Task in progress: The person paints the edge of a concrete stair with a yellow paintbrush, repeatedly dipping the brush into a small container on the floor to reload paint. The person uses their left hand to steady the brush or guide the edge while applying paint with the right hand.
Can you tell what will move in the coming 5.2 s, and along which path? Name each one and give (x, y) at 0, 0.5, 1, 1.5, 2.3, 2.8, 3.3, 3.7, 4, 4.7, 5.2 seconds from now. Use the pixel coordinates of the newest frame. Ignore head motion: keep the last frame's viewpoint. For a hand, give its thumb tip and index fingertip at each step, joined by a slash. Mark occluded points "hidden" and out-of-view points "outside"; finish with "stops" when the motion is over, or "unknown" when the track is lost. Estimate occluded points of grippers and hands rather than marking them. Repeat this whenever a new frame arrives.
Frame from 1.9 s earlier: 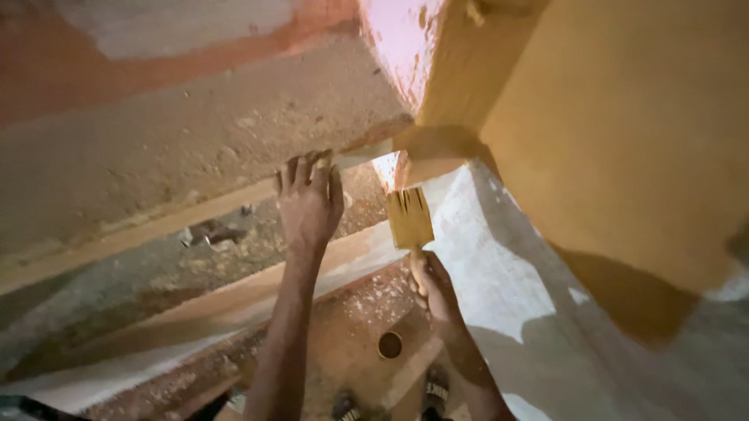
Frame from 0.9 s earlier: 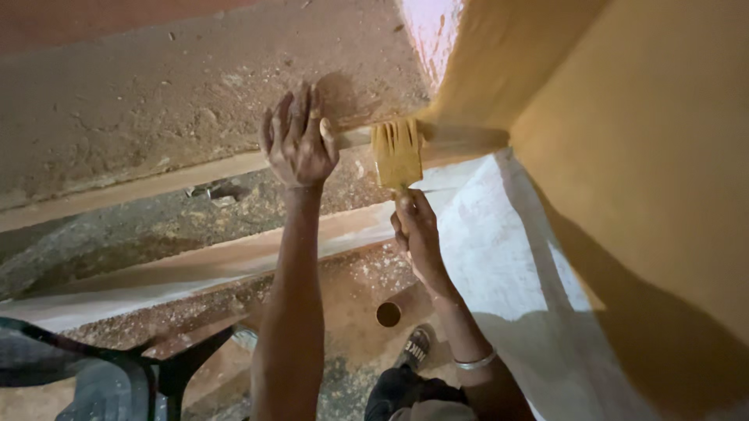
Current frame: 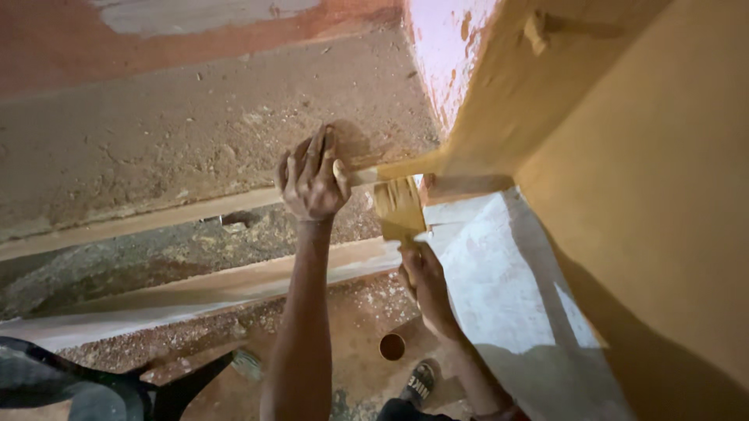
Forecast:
yellow paintbrush: (403, 222) (405, 227) (403, 212) (400, 205) (396, 217) (401, 228) (416, 226) (416, 225) (420, 218) (394, 215) (388, 208)
right hand: (410, 248)/(397, 253) (409, 239)/(399, 251) (410, 248)/(399, 251) (411, 243)/(398, 246) (404, 249)/(391, 253) (404, 249)/(395, 246) (419, 243)/(407, 249) (422, 240)/(412, 244) (425, 243)/(413, 251) (400, 254)/(390, 250) (396, 245)/(387, 247)

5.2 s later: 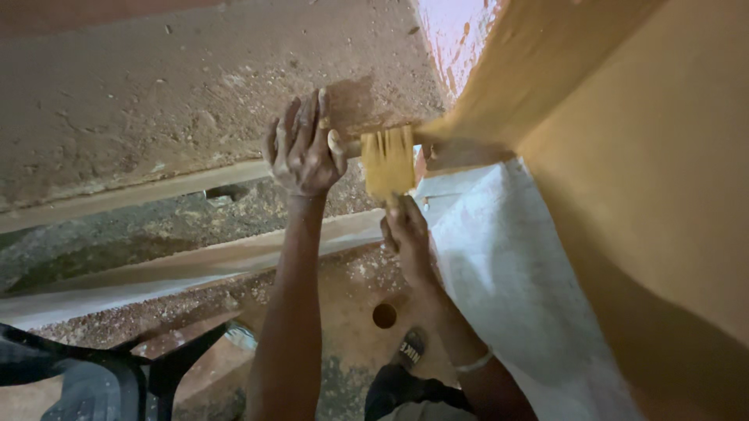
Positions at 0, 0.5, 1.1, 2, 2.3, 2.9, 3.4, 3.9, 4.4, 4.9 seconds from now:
yellow paintbrush: (390, 177) (389, 181) (403, 195) (405, 188) (416, 202) (418, 187) (415, 180) (422, 193) (436, 196) (438, 198)
left hand: (332, 124)/(322, 89) (336, 122)/(329, 87) (338, 126)/(332, 90) (339, 127)/(332, 93) (338, 124)/(331, 88) (341, 128)/(331, 93) (338, 125)/(331, 90) (347, 132)/(335, 96) (344, 128)/(335, 93) (342, 128)/(333, 94)
right hand: (398, 215)/(389, 217) (401, 220)/(388, 227) (409, 225)/(396, 243) (411, 231)/(401, 246) (421, 238)/(409, 234) (427, 232)/(412, 234) (424, 221)/(413, 229) (431, 221)/(416, 233) (442, 216)/(428, 227) (442, 217)/(427, 226)

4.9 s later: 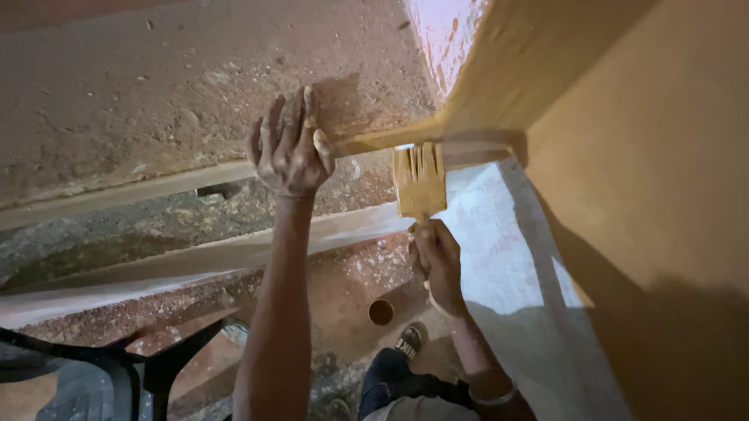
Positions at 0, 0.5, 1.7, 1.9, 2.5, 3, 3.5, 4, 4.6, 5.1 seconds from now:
yellow paintbrush: (421, 196) (424, 186) (394, 200) (395, 186) (377, 181) (374, 191) (376, 198) (384, 206) (387, 184) (414, 177)
right hand: (424, 216)/(410, 224) (431, 215)/(414, 224) (397, 223)/(387, 232) (400, 221)/(386, 224) (385, 218)/(376, 224) (380, 220)/(370, 227) (380, 219)/(373, 232) (382, 231)/(373, 236) (388, 221)/(372, 226) (416, 217)/(402, 224)

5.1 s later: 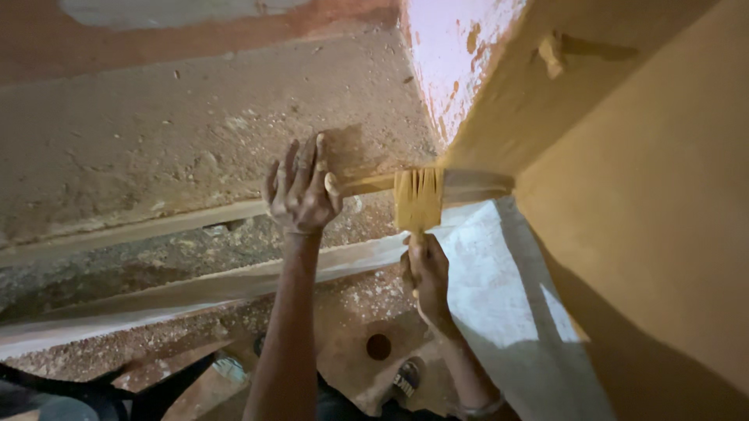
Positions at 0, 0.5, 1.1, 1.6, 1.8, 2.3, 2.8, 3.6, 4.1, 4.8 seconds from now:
yellow paintbrush: (418, 213) (422, 213) (406, 228) (399, 229) (387, 230) (384, 237) (391, 236) (370, 236) (372, 240) (376, 230)
right hand: (421, 251)/(407, 257) (427, 242)/(414, 250) (413, 255)/(398, 262) (403, 264)/(391, 269) (393, 259)/(383, 267) (388, 256)/(380, 263) (395, 257)/(388, 265) (374, 264)/(365, 275) (374, 257)/(366, 269) (384, 265)/(379, 282)

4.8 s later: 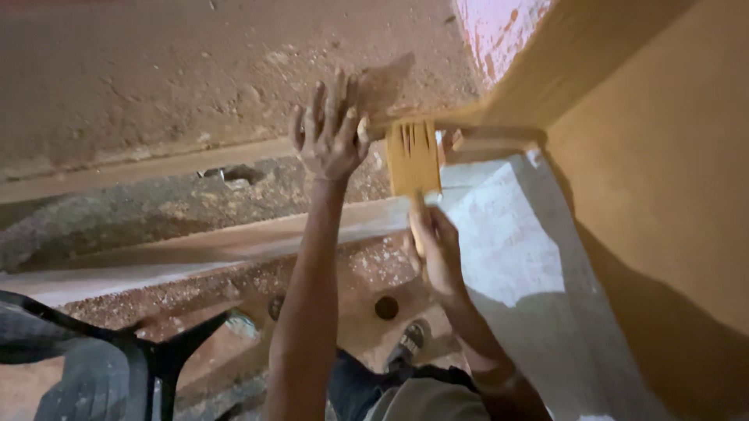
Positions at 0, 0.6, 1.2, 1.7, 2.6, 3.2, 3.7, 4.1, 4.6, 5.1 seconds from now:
yellow paintbrush: (414, 174) (416, 177) (403, 163) (405, 164) (395, 171) (397, 194) (405, 190) (404, 192) (416, 181) (414, 173)
right hand: (421, 209)/(414, 228) (421, 218)/(410, 231) (412, 214)/(404, 218) (410, 206)/(404, 217) (401, 218)/(393, 231) (398, 210)/(393, 227) (404, 217)/(397, 234) (406, 214)/(400, 233) (413, 218)/(406, 230) (416, 222)/(406, 232)

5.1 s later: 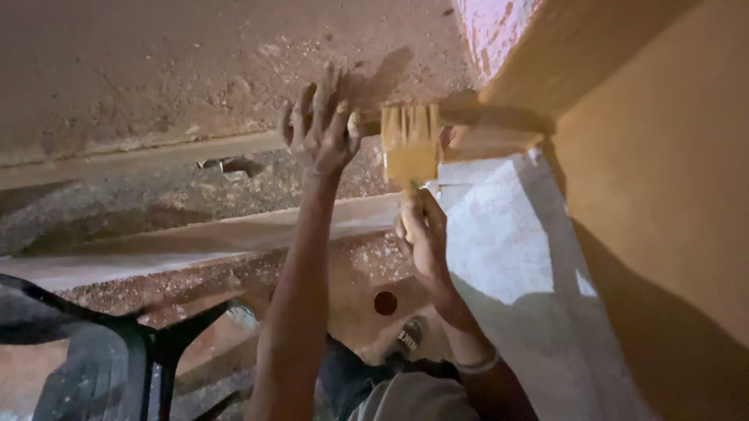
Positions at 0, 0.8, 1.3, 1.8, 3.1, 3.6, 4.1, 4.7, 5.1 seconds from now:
yellow paintbrush: (411, 163) (417, 176) (430, 174) (450, 162) (445, 178) (425, 174) (409, 164) (408, 178) (406, 176)
left hand: (356, 108)/(345, 86) (354, 107)/(343, 78) (352, 104)/(345, 93) (377, 136)/(347, 90) (347, 147)/(354, 106) (346, 144)/(354, 106) (346, 145)/(353, 113) (340, 148)/(351, 108) (338, 152)/(352, 110)
right hand: (411, 213)/(402, 222) (419, 208)/(409, 217) (431, 209)/(424, 216) (453, 195)/(439, 208) (444, 201)/(432, 218) (431, 210)/(417, 218) (416, 205)/(407, 220) (410, 207)/(399, 219) (408, 201)/(398, 214)

